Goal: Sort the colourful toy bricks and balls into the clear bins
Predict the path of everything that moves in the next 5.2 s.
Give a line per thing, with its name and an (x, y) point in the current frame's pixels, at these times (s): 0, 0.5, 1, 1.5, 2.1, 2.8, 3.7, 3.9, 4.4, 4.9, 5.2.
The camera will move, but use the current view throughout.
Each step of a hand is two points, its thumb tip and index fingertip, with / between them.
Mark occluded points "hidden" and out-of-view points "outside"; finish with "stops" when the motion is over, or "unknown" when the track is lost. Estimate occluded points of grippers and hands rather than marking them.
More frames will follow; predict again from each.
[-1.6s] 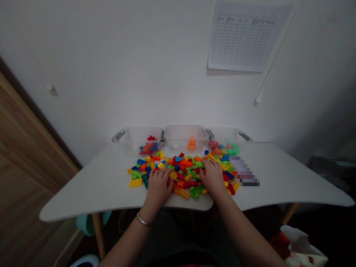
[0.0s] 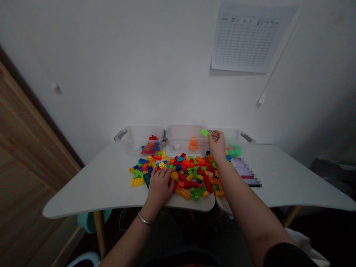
small lime green brick: (205, 133) (195, 148) stops
light blue round piece: (180, 159) (180, 159) (180, 159) (180, 159) (180, 157) (226, 138) hidden hidden hidden hidden hidden
long red brick: (208, 184) (208, 184) (208, 184) (208, 184) (208, 184) (208, 184) (208, 184) (208, 184) (209, 178) (206, 175) (205, 175)
right hand: (209, 135)/(213, 132) (203, 138)/(200, 141) (200, 139)/(200, 134) (182, 158)/(179, 153) (182, 159)/(179, 156) (226, 140)/(226, 138) (219, 144)/(218, 139) (211, 159)/(209, 156) (205, 179)/(207, 175) (203, 177)/(205, 175) (202, 176)/(203, 174)

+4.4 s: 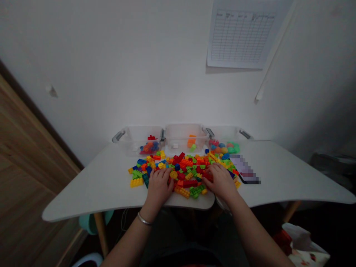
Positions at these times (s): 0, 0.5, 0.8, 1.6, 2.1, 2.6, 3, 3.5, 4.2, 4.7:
long red brick: (207, 177) (205, 174) (204, 173) (187, 171) (195, 166) (171, 147) (148, 136) (151, 145) (149, 147) (148, 149)
left hand: (171, 178)/(172, 169) (171, 178)/(172, 169) (171, 177)/(172, 169) (183, 178)/(186, 175) (190, 173)/(192, 166) (169, 152)/(168, 148) (147, 139)/(145, 135) (148, 140)/(150, 140) (150, 140)/(152, 137) (183, 185)/(185, 175)
right hand: (204, 177)/(206, 173) (202, 175)/(203, 173) (201, 175)/(201, 173) (192, 178)/(189, 178) (196, 177)/(193, 174) (195, 179)/(190, 172) stops

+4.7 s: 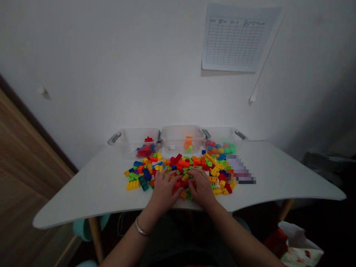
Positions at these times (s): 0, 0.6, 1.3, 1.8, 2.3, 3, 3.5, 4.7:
long lime green brick: (189, 192) (189, 192) (188, 186) (183, 179) (183, 176) (147, 144) (149, 139) (155, 136)
left hand: (180, 187)/(181, 177) (187, 192)/(188, 181) (185, 191)/(188, 181) (177, 184)/(181, 175) (179, 183)/(182, 171) (148, 147)/(147, 142) (146, 141)/(146, 135) (163, 163)/(168, 161)

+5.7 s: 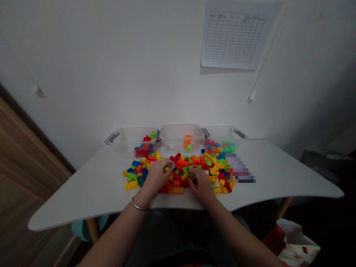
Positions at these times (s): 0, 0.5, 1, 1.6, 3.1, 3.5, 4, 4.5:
small round toy piece: (167, 168) (183, 175) (186, 178) (217, 145) hidden hidden hidden hidden
long yellow brick: (209, 157) (209, 157) (209, 157) (209, 157) (209, 156) (208, 155) (186, 175) (177, 178)
left hand: (173, 167)/(174, 164) (183, 180)/(183, 172) (172, 183)/(170, 168) (165, 177)/(160, 167) (166, 177)/(163, 171) (165, 178)/(163, 171) (165, 177)/(163, 167) (172, 181)/(175, 174)
right hand: (190, 179)/(186, 173) (189, 181)/(184, 178) (188, 180)/(184, 178) (216, 148)/(214, 143) (209, 157)/(211, 156) (211, 157)/(211, 155) (191, 173)/(187, 171) (185, 179)/(181, 177)

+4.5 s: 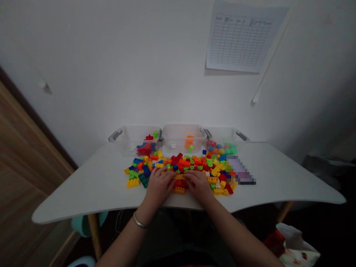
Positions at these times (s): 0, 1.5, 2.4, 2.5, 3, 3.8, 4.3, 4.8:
long yellow brick: (179, 177) (146, 142) stops
small yellow piece: hidden hidden hidden hidden hidden (185, 178) (185, 177) (203, 158)
left hand: (173, 180)/(176, 173) (145, 141)/(147, 140) (165, 169)/(169, 165) (166, 170)/(170, 167) (167, 166)/(170, 165) (183, 180)/(183, 179) (168, 175)/(168, 170) (168, 177)/(167, 171)
right hand: (187, 179)/(183, 177) (189, 180)/(184, 180) (189, 180)/(184, 180) (189, 181)/(184, 180) (189, 180)/(184, 180) (188, 181)/(185, 178) (187, 179)/(185, 177) (205, 160)/(203, 157)

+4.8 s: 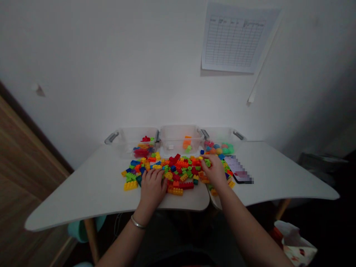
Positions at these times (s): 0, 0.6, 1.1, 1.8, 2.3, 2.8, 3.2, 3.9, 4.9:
small yellow piece: (201, 159) (218, 139) hidden hidden hidden hidden hidden hidden hidden
small lime green square brick: hidden hidden hidden hidden hidden hidden hidden (190, 172) (152, 154)
right hand: (202, 160)/(200, 157) (219, 140)/(218, 140) (217, 142)/(215, 140) (206, 169)/(203, 165) (206, 168)/(202, 166) (197, 169)/(191, 167) (191, 171)/(185, 169) (191, 174)/(188, 170) (187, 178)/(187, 168)

